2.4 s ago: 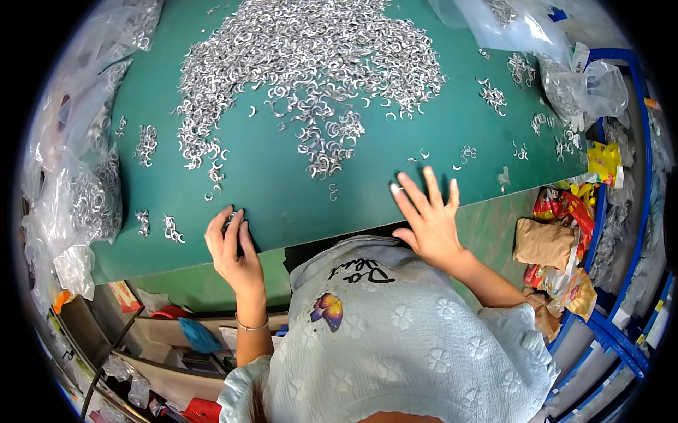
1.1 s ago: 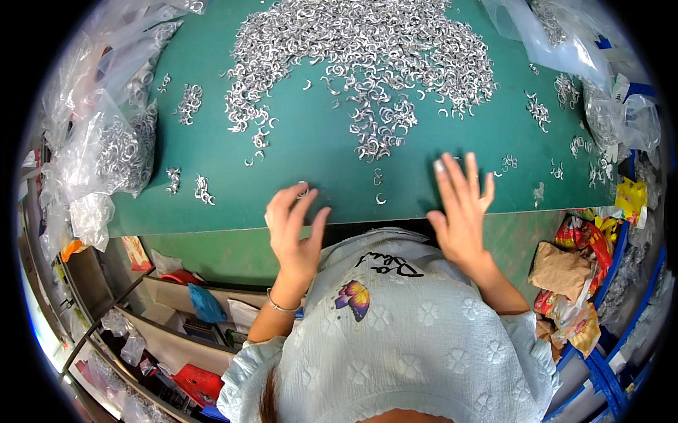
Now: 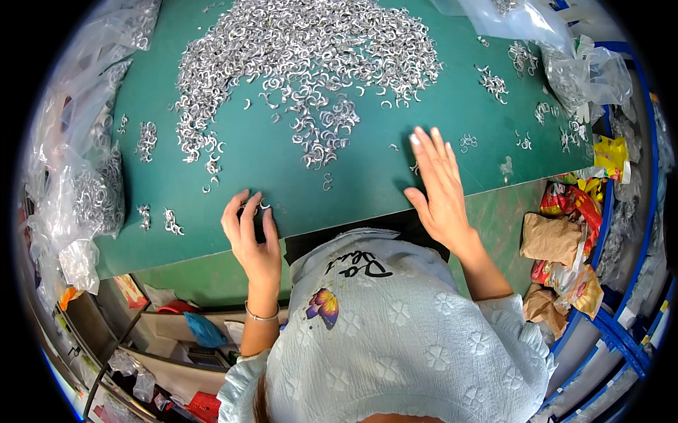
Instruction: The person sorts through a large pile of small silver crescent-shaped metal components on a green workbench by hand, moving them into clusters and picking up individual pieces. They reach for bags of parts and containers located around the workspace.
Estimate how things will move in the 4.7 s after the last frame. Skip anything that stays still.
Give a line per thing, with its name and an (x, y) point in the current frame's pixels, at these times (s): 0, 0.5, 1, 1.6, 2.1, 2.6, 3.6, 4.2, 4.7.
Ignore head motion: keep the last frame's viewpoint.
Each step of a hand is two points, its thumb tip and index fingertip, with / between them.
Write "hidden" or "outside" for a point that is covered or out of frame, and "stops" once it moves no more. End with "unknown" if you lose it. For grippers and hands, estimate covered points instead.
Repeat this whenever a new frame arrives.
small bunch of silver crescent parts: (261, 205) (250, 207) (250, 207) (252, 206) (244, 208) (171, 214) (170, 221) stops
small silver metal piece: hidden hidden hidden (292, 202) (293, 201) (352, 150) (479, 41) hidden hidden
left hand: (266, 212)/(260, 196) (268, 216)/(233, 197) (261, 215)/(246, 203) (277, 214)/(252, 194) (272, 210)/(264, 194) (192, 214)/(187, 213) (229, 195)/(220, 182) (313, 170)/(330, 139) (323, 187)/(341, 155)
right hand: (402, 190)/(410, 140) (382, 216)/(372, 194) (355, 205)/(347, 197) (318, 200)/(306, 186) (302, 209)/(297, 197) (358, 155)/(359, 150) (479, 43)/(485, 42) (350, 169)/(351, 121) (346, 164)/(344, 116)

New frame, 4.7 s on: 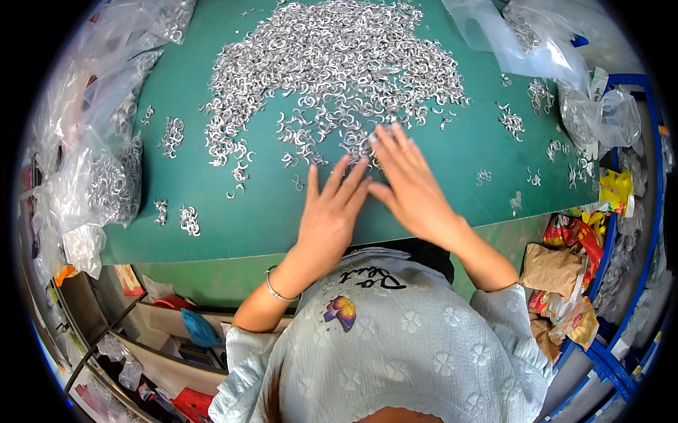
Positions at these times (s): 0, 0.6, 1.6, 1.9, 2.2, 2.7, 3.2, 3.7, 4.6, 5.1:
left hand: (345, 206)/(366, 177) (331, 202)/(341, 181) (332, 214)/(338, 187) (321, 208)/(329, 183) (326, 206)/(332, 186) (341, 215)/(347, 194) (329, 201)/(342, 182) (332, 206)/(340, 183) (355, 213)/(359, 187) (350, 214)/(352, 195)
right hand: (370, 186)/(373, 140) (370, 212)/(359, 169) (396, 208)/(392, 178) (389, 212)/(385, 176) (385, 208)/(382, 168) (388, 213)/(380, 175) (387, 212)/(384, 175) (399, 190)/(396, 156) (388, 233)/(375, 195) (366, 218)/(354, 175)

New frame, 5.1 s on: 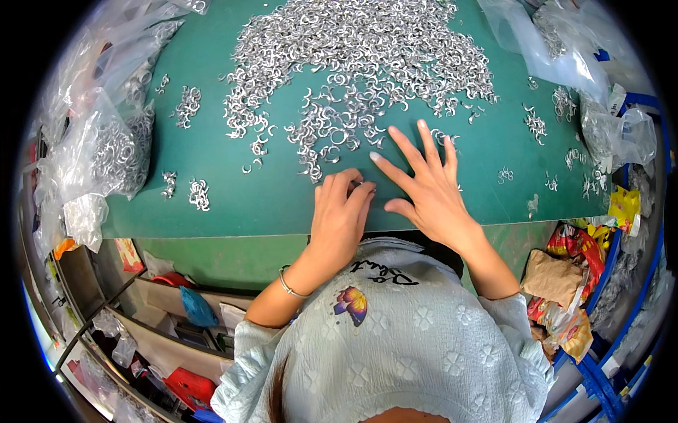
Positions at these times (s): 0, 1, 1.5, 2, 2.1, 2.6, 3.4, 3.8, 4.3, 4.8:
small bunch of silver crescent parts: (358, 185) (372, 196) (368, 193) (371, 194) (372, 195) (359, 190) (362, 194) (363, 196) stops
left hand: (369, 200)/(373, 180) (376, 204)/(376, 184) (383, 204)/(387, 181) (376, 208)/(382, 189) (374, 208)/(380, 192) (363, 206)/(371, 191) (375, 207)/(383, 185) (362, 213)/(366, 198) (358, 215)/(365, 202) (355, 216)/(362, 201)
right hand: (384, 205)/(376, 160) (396, 210)/(389, 160) (388, 185)/(380, 140) (414, 183)/(402, 143) (407, 189)/(395, 147) (397, 174)/(400, 137) (384, 163)/(375, 120) (410, 189)/(406, 146) (402, 199)/(399, 162) (389, 180)/(388, 144)

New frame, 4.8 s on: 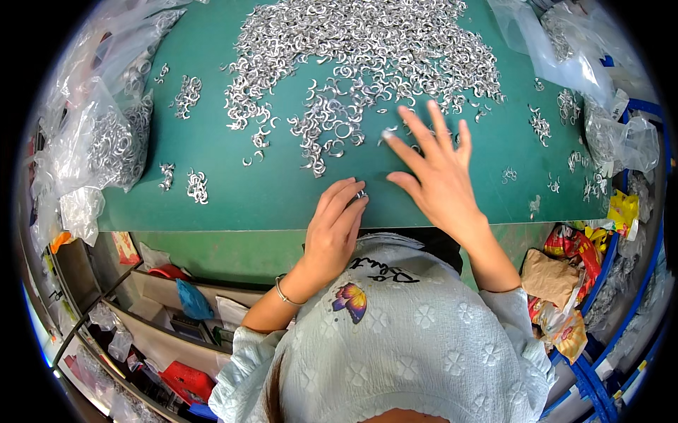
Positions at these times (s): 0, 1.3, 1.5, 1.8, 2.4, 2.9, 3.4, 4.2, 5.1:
small bunch of silver crescent parts: (361, 195) hidden hidden (346, 198) (340, 197) hidden hidden hidden hidden
left hand: (358, 212)/(365, 197) (365, 214)/(367, 201) (361, 214)/(365, 203) (353, 213)/(357, 195) (342, 208)/(347, 198) unknown
right hand: (393, 177)/(393, 140) (384, 162)/(391, 115) (381, 184)/(385, 135) (393, 243)/(388, 195) (461, 232)/(484, 200) (508, 191)/(523, 168) (512, 140)/(517, 113) (527, 126)/(526, 106) (525, 105)/(526, 85)

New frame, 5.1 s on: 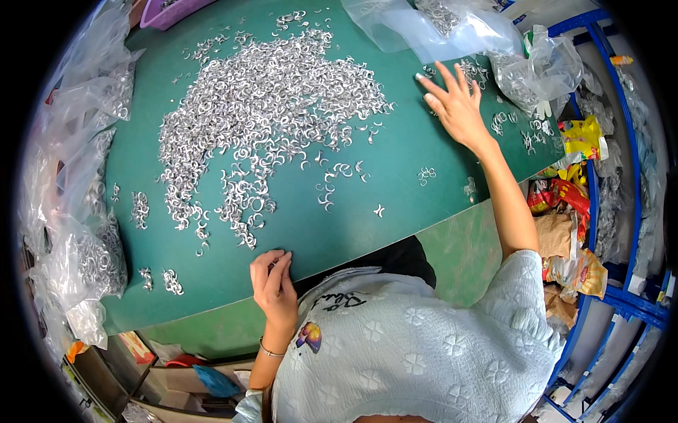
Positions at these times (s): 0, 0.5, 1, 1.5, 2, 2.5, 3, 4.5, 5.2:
left hand: (285, 264)/(287, 255) (288, 262)/(286, 252) (269, 255)/(263, 241) (250, 238)/(247, 222) (265, 239)/(261, 231) (219, 235)/(213, 228) (252, 238)/(246, 230) (266, 251)/(259, 236) (256, 247)/(252, 236)
right hand: (427, 97)/(423, 77) (405, 141)/(401, 111) (308, 239)/(289, 197) (301, 223)/(277, 194) (303, 225)/(285, 192) (309, 205)/(287, 183) (298, 214)/(281, 196) (277, 245)/(267, 236) (211, 1)/outside

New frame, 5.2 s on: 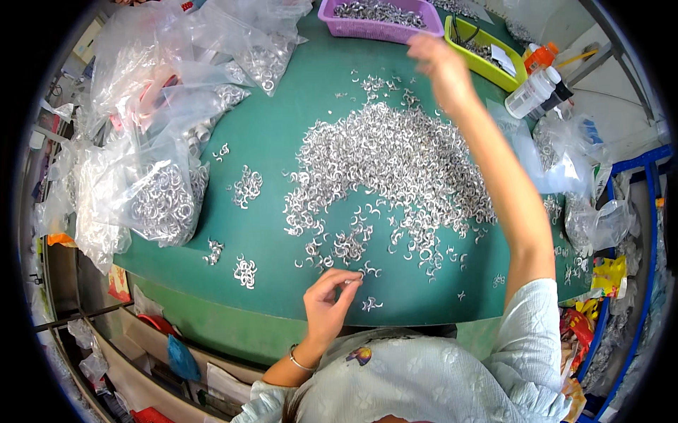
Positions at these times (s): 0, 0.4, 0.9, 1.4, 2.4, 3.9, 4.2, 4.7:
silver crescent piece: hidden hidden hidden hidden hidden (391, 276) (391, 276) (390, 294)
left hand: (355, 284)/(357, 274) (342, 285)/(338, 274) (327, 286)/(328, 279) (322, 287)/(320, 280) (316, 284)/(314, 274) (363, 285)/(367, 274) (381, 284)/(382, 269) (388, 286)/(391, 292)
right hand: (412, 54)/(406, 45) (397, 262)/(384, 240) (367, 277)/(351, 252) (331, 263)/(326, 256) (330, 265)/(327, 259) (429, 277)/(432, 264) (417, 276)/(418, 265) (415, 270)/(419, 263)

